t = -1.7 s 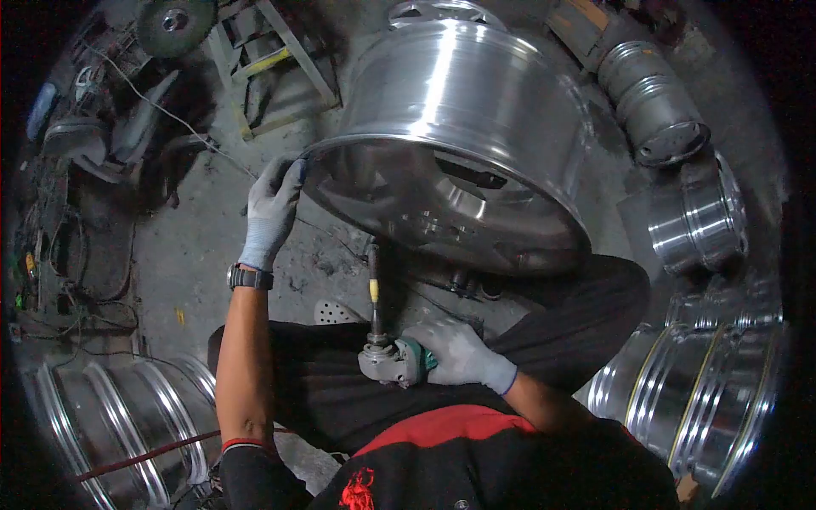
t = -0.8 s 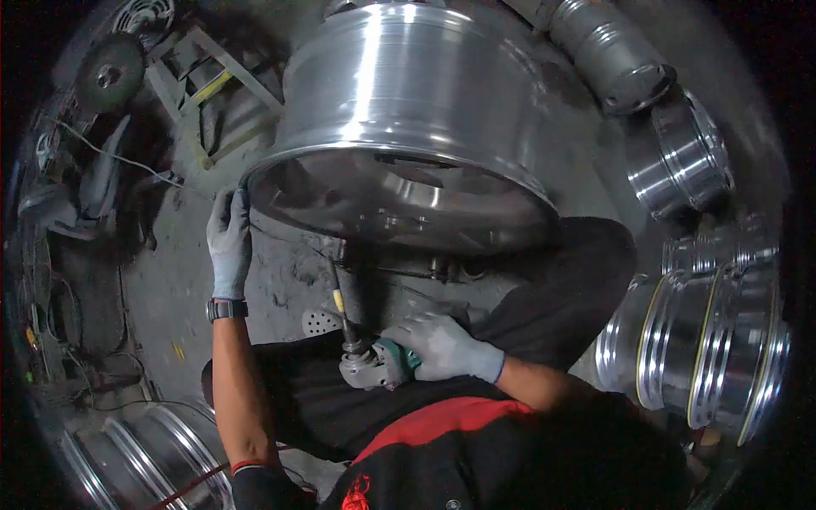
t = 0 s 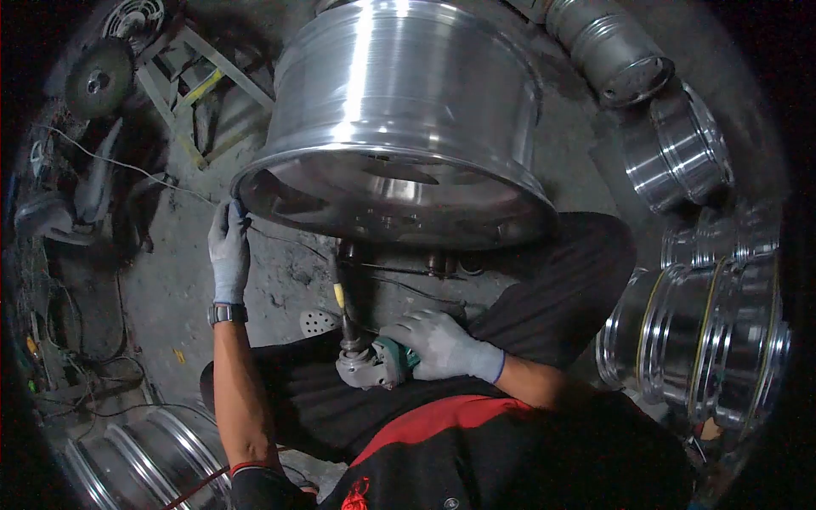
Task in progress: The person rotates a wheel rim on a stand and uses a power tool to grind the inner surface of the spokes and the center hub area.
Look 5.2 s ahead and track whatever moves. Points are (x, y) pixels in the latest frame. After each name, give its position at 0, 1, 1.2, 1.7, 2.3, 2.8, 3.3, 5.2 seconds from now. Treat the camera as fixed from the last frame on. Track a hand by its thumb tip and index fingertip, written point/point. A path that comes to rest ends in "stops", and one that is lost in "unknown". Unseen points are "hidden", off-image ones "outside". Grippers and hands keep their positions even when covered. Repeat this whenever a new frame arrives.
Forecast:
green angle grinder with long bit: (381, 362) (412, 321) (402, 321) (403, 319) (400, 316) (394, 315) (410, 318) (334, 316)
left hand: (233, 201)/(239, 194) (416, 321)/(399, 296) (406, 319)/(387, 299) (412, 318)/(391, 298) (405, 313)/(382, 294) (398, 313)/(376, 293) (414, 318)/(392, 296) (309, 318)/(305, 303)
right hand: (417, 361)/(384, 328) (419, 346)/(422, 292) (415, 341)/(413, 291) (411, 335)/(412, 290) (412, 337)/(411, 287) (408, 334)/(404, 292) (413, 339)/(414, 294) (377, 357)/(359, 310)

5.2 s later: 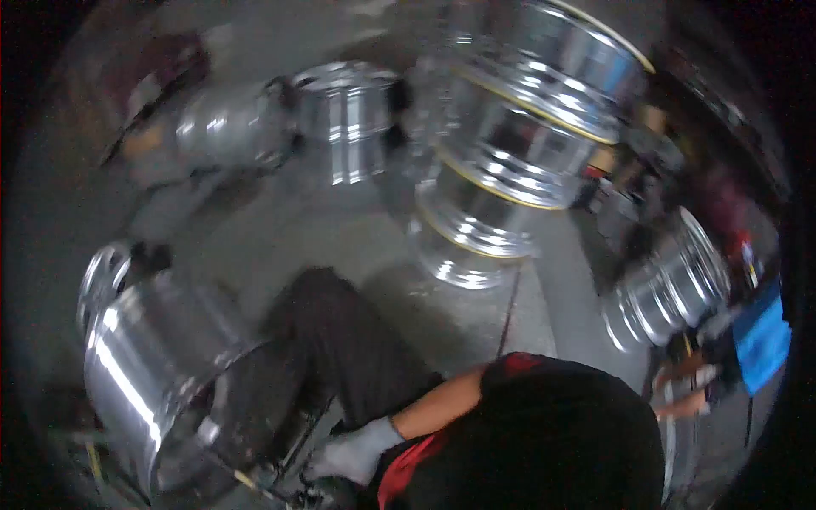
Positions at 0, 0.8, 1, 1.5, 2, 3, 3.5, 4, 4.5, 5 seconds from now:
large polished alloy wheel rim: (185, 382) (181, 398) (180, 399) (174, 408) (177, 405) (174, 407) (176, 402) (173, 401) (177, 396) (201, 377)
green angle grinder with long bit: (310, 495) (331, 490) (329, 493) (326, 494) (327, 495) (326, 493) (327, 496) (331, 493) (332, 496) (325, 498)
left hand: outside/(291, 508) (168, 504)/(170, 498) (165, 500)/(168, 496) (151, 496)/(147, 490) (165, 505)/(159, 497) outside (168, 506)/(168, 502) (160, 501)/(159, 498) (173, 507)/(173, 504) outside
right hand: (358, 481)/(314, 476) (339, 492)/(315, 481) (340, 495)/(313, 485) (340, 498)/(307, 487) (341, 498)/(307, 486) (339, 495)/(305, 480) (341, 498)/(308, 484) (341, 494)/(307, 479) (340, 489)/(307, 481) (340, 484)/(297, 481)

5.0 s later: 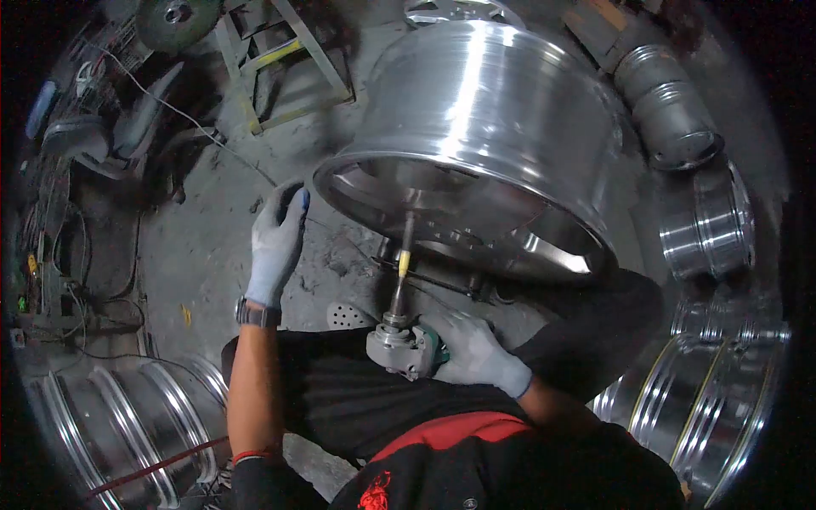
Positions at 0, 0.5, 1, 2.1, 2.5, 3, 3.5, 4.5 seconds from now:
green angle grinder with long bit: (408, 349) (416, 347) (407, 343) (362, 329) (345, 325) (342, 317) (343, 321) (378, 321)
left hand: (302, 192)/(298, 182) (407, 357)/(386, 322) (408, 346)/(392, 319) (331, 319)/(346, 300) (319, 310)/(327, 287) (316, 304)/(326, 280) (310, 303)/(327, 285) (364, 313)/(367, 290)
right hand: (431, 361)/(421, 315) (437, 375)/(432, 319) (428, 374)/(423, 310) (381, 368)/(384, 299) (360, 364)/(367, 296) (356, 357)/(369, 295) (356, 356)/(369, 296) (394, 359)/(394, 297)

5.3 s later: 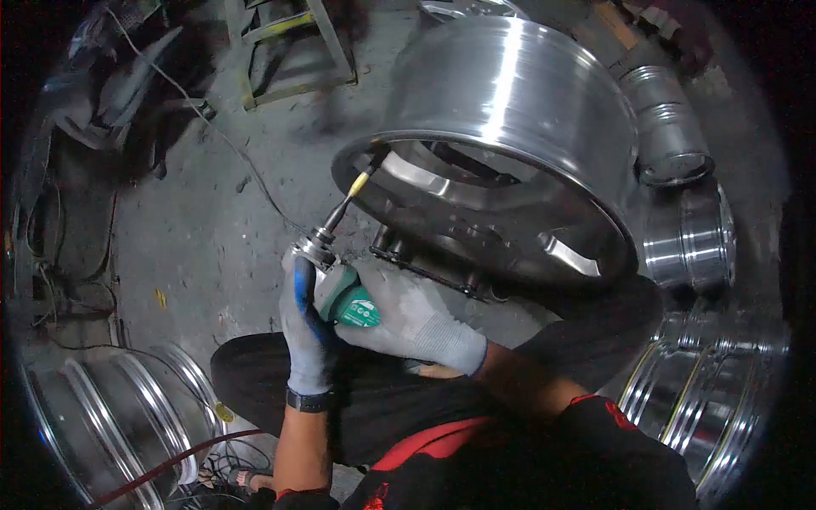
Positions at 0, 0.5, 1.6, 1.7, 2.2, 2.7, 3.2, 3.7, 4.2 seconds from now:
green angle grinder with long bit: (331, 284) (334, 287) (388, 307) (397, 308) (396, 308) (349, 293) (396, 308) (345, 290) (343, 293)
left hand: (297, 260)/(325, 249) (303, 263)/(332, 247) (355, 283)/(373, 272) (366, 287)/(382, 272) (374, 290)/(388, 274) (321, 270)/(334, 256) (373, 286)/(386, 275) (313, 265)/(331, 252) (314, 268)/(334, 254)
right hand: (349, 324)/(357, 254) (351, 326)/(361, 254) (401, 343)/(410, 271) (405, 346)/(415, 276) (409, 343)/(414, 274) (373, 327)/(369, 252) (409, 345)/(420, 280) (363, 321)/(367, 251) (366, 327)/(375, 261)

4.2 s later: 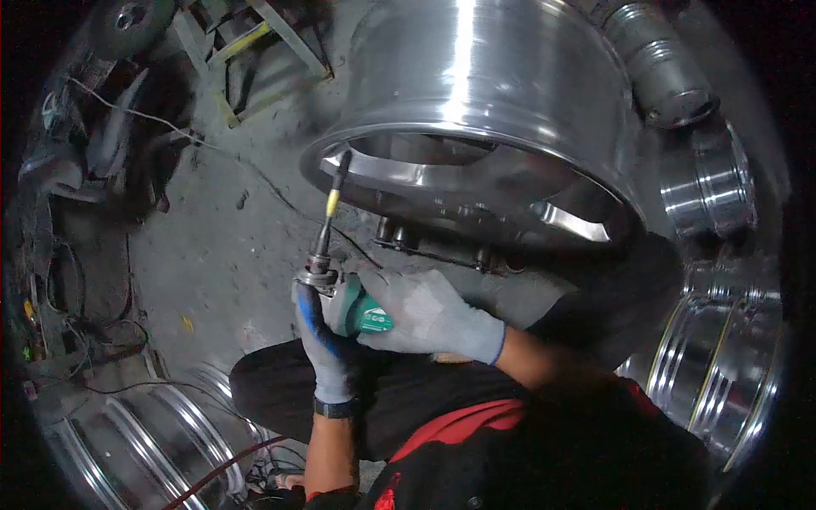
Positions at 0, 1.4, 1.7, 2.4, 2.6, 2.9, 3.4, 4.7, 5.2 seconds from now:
green angle grinder with long bit: (340, 303) (359, 310) (413, 317) (376, 290) (402, 282) (401, 277) (383, 274) (357, 298) (341, 300)
left hand: (305, 285)/(325, 265) (317, 295)/(344, 276) (373, 299)/(398, 285) (329, 274)/(338, 250) (357, 261)/(370, 249) (357, 249)/(371, 239) (350, 254)/(360, 244) (323, 281)/(340, 261) (301, 288)/(322, 265)
right hand: (370, 333)/(368, 264) (388, 337)/(383, 274) (418, 365)/(402, 302) (383, 329)/(368, 284) (405, 329)/(394, 281) (403, 321)/(392, 282) (388, 320)/(373, 276) (381, 332)/(368, 254) (367, 329)/(367, 266)

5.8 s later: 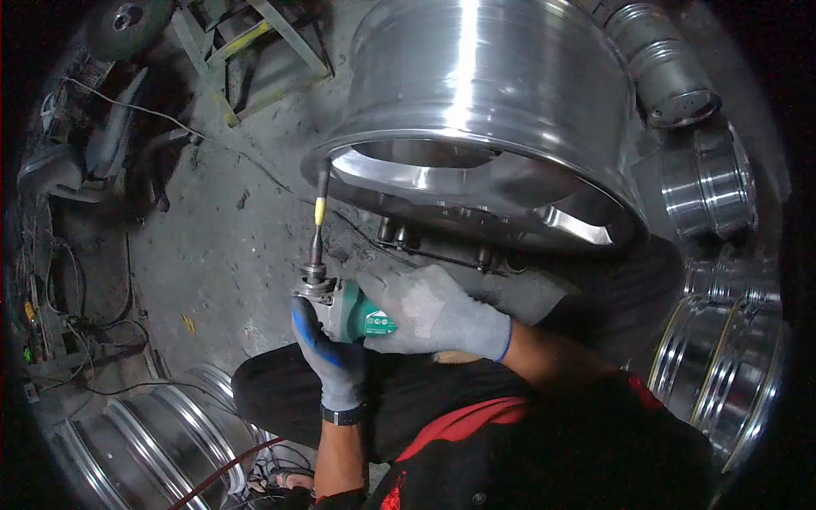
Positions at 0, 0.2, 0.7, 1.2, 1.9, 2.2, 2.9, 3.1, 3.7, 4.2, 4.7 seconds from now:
green angle grinder with long bit: (338, 311) (348, 306) (353, 303) (351, 305) (351, 303) (348, 306) (352, 302) (346, 308) (351, 303) (367, 310) (349, 306)
left hand: (320, 297)/(313, 282) (304, 294)/(326, 271) (319, 291)/(329, 273) (328, 290)/(325, 270) (303, 289)/(332, 264) (298, 293)/(326, 267) (304, 289)/(334, 264) (302, 294)/(328, 268) (304, 288)/(333, 265) (321, 287)/(354, 269) (299, 289)/(330, 267)
right hand: (370, 334)/(361, 270) (380, 333)/(375, 268) (384, 333)/(372, 261) (383, 335)/(378, 267) (382, 330)/(376, 263) (380, 332)/(371, 264) (377, 330)/(368, 258) (380, 336)/(369, 267) (384, 334)/(373, 264) (394, 336)/(393, 271) (376, 333)/(370, 266)

